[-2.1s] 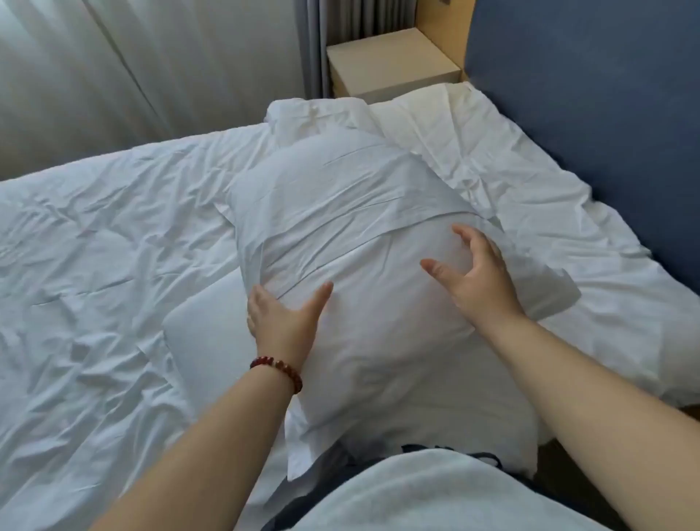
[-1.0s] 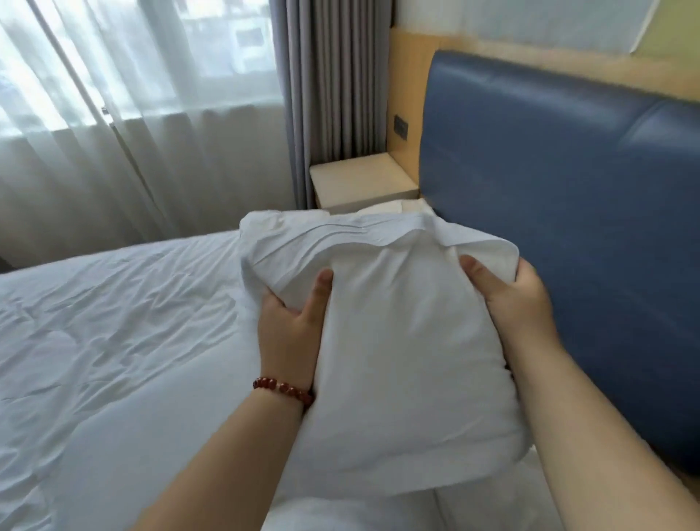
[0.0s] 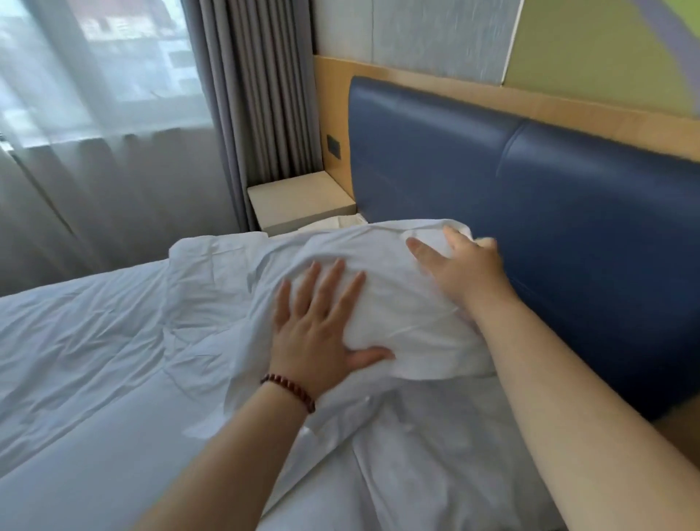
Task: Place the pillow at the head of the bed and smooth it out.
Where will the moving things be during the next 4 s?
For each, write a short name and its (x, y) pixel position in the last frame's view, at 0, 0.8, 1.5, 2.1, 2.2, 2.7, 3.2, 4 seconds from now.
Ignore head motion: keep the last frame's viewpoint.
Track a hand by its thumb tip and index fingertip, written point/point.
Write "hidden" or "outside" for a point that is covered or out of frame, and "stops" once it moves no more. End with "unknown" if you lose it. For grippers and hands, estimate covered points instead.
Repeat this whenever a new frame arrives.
wrinkled white pillow: (377, 317) (368, 268) (343, 244) (348, 265) (353, 269) (353, 256) (365, 259) (361, 263)
left hand: (390, 352)/(358, 277) (408, 262)/(385, 217) (308, 205)/(265, 191) (300, 279)/(302, 308) (304, 274)/(307, 296) (292, 241)/(289, 260) (295, 218)/(273, 230) (296, 236)/(275, 235)
right hand: (412, 237)/(441, 227) (421, 241)/(421, 214) (347, 180)/(353, 154) (317, 225)/(327, 188) (318, 230)/(327, 193) (329, 186)/(340, 191) (352, 179)/(370, 187) (341, 208)/(345, 182)

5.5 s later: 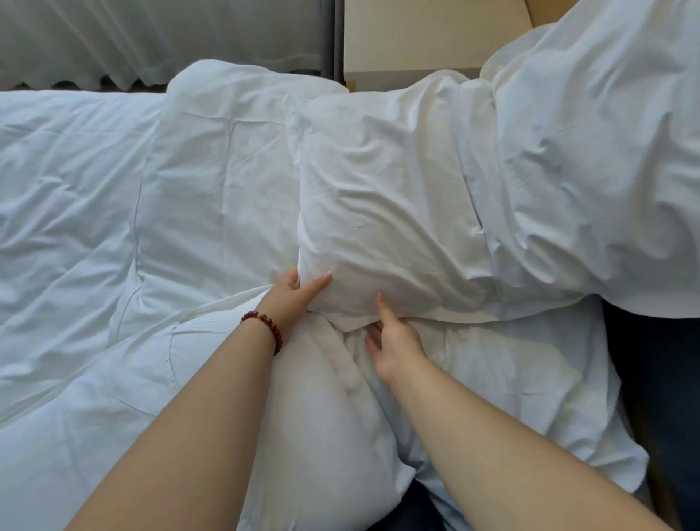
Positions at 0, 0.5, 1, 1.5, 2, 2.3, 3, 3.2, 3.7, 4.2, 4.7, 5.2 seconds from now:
left hand: (334, 273)/(327, 268) (310, 294)/(311, 292) (298, 283)/(281, 269) (364, 209)/(339, 180) (350, 227)/(328, 202) (343, 220)/(327, 200) (300, 207)/(312, 220) (305, 212)/(309, 217) (308, 216)/(314, 219) (294, 208)/(296, 215) (285, 205)/(275, 187) (380, 158)/(373, 131)
right hand: (372, 291)/(371, 302) (363, 308)/(365, 306) (395, 301)/(393, 308) (395, 217)/(405, 178) (374, 231)/(377, 196) (368, 226)/(378, 191) (342, 206)/(352, 172) (315, 208)/(332, 171) (325, 219)/(323, 189) (323, 220)/(322, 192) (345, 179)/(361, 131) (429, 144)/(447, 102)

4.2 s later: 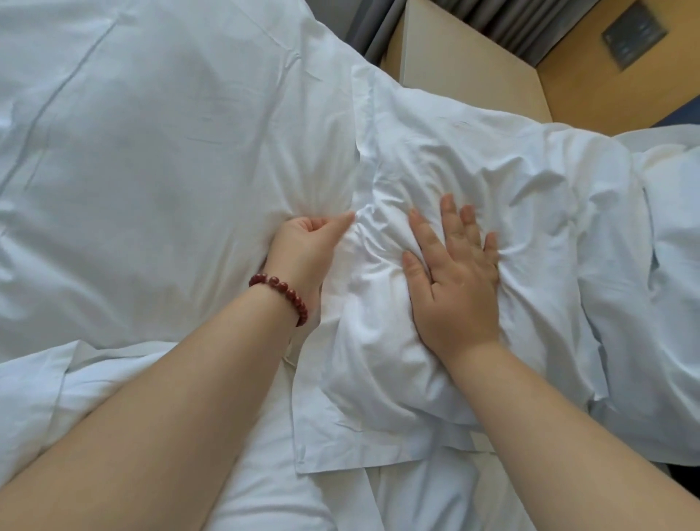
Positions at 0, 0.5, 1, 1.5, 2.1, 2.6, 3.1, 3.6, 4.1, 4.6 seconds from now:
wrinkled white pillow: (552, 290) (574, 293) (574, 293) (574, 293) (602, 291) (665, 278) (675, 282) outside (627, 298) (627, 298)
left hand: (357, 216)/(349, 227) (378, 206)/(366, 170) (490, 195)/(479, 159) (610, 286)/(575, 236) outside outside outside outside outside outside/(673, 240)
right hand: (412, 250)/(415, 208) (483, 204)/(517, 147) (590, 202)/(604, 162) outside outside outside outside outside outside outside

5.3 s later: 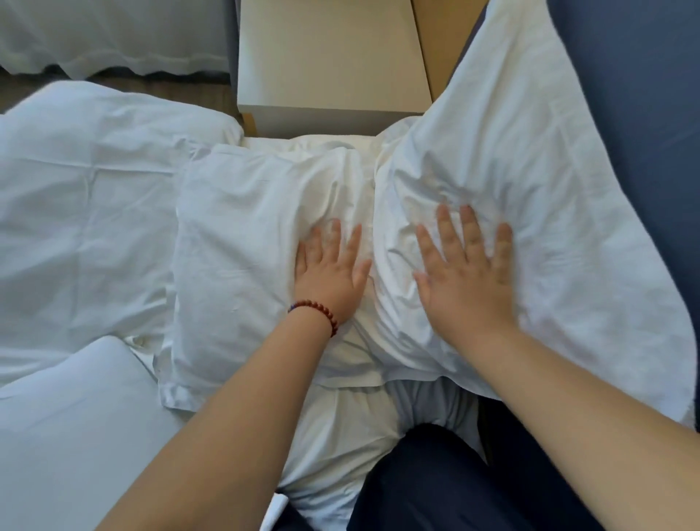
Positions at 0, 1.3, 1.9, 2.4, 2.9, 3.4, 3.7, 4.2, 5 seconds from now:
smooth white pillow: (77, 438) (77, 438) outside outside hidden hidden hidden hidden hidden
left hand: (363, 258)/(353, 222) (252, 461)/(251, 426) outside/(156, 504) outside outside unknown
right hand: (418, 265)/(426, 216) (298, 450)/(306, 401) (183, 505)/(210, 467) outside outside unknown

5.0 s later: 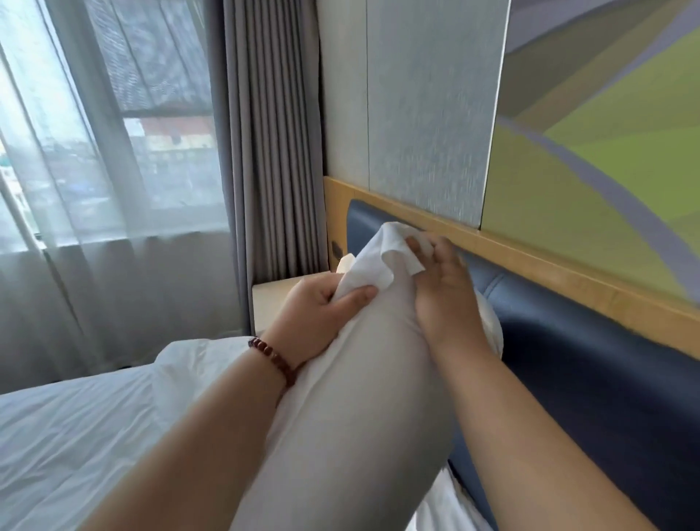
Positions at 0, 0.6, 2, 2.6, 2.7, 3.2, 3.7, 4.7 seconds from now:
smooth white pillow: (361, 411) (335, 408) (389, 363) (391, 407) (391, 407) (403, 401) (404, 422) (416, 477)
left hand: (375, 291)/(355, 311) (344, 280)/(339, 288) (328, 211)/(331, 229) (379, 443)/(363, 401) (367, 459)/(354, 418) (312, 499)/outside outside outside
right hand: (400, 241)/(404, 236) (384, 295)/(366, 285) (510, 273)/(512, 307) (427, 403)/(458, 366) (415, 424)/(444, 385) (427, 442)/(478, 449) (426, 439)/(440, 442) (443, 507)/outside

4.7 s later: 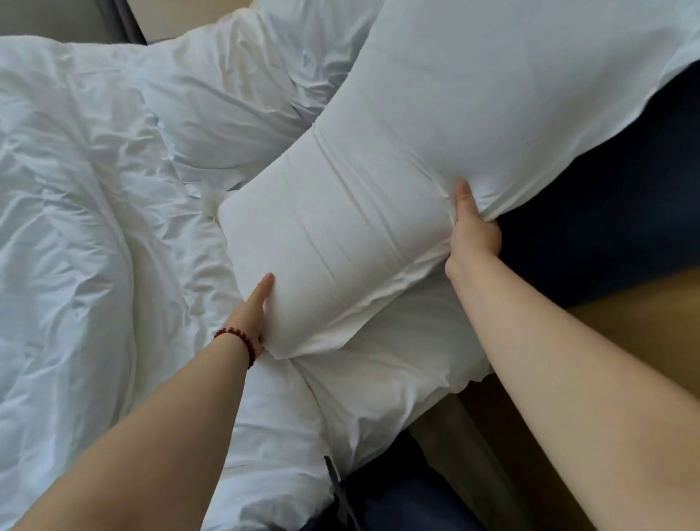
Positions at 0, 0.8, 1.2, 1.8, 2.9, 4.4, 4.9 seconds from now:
smooth white pillow: (427, 159) (409, 189) (391, 215) (399, 217) (417, 205) (409, 232) (396, 232)
left hand: (276, 271)/(276, 291) (289, 302)/(260, 292) (290, 333)/(258, 325) (312, 325)/(248, 296) (442, 196)/(416, 176) (354, 319)/(340, 277) (278, 351)/(270, 366)
right hand: (459, 179)/(453, 206) (442, 243)/(441, 260) (382, 297)/(372, 313) (421, 266)/(472, 282) (515, 216)/(534, 210) (390, 350)/(384, 358) (300, 333)/(306, 324)

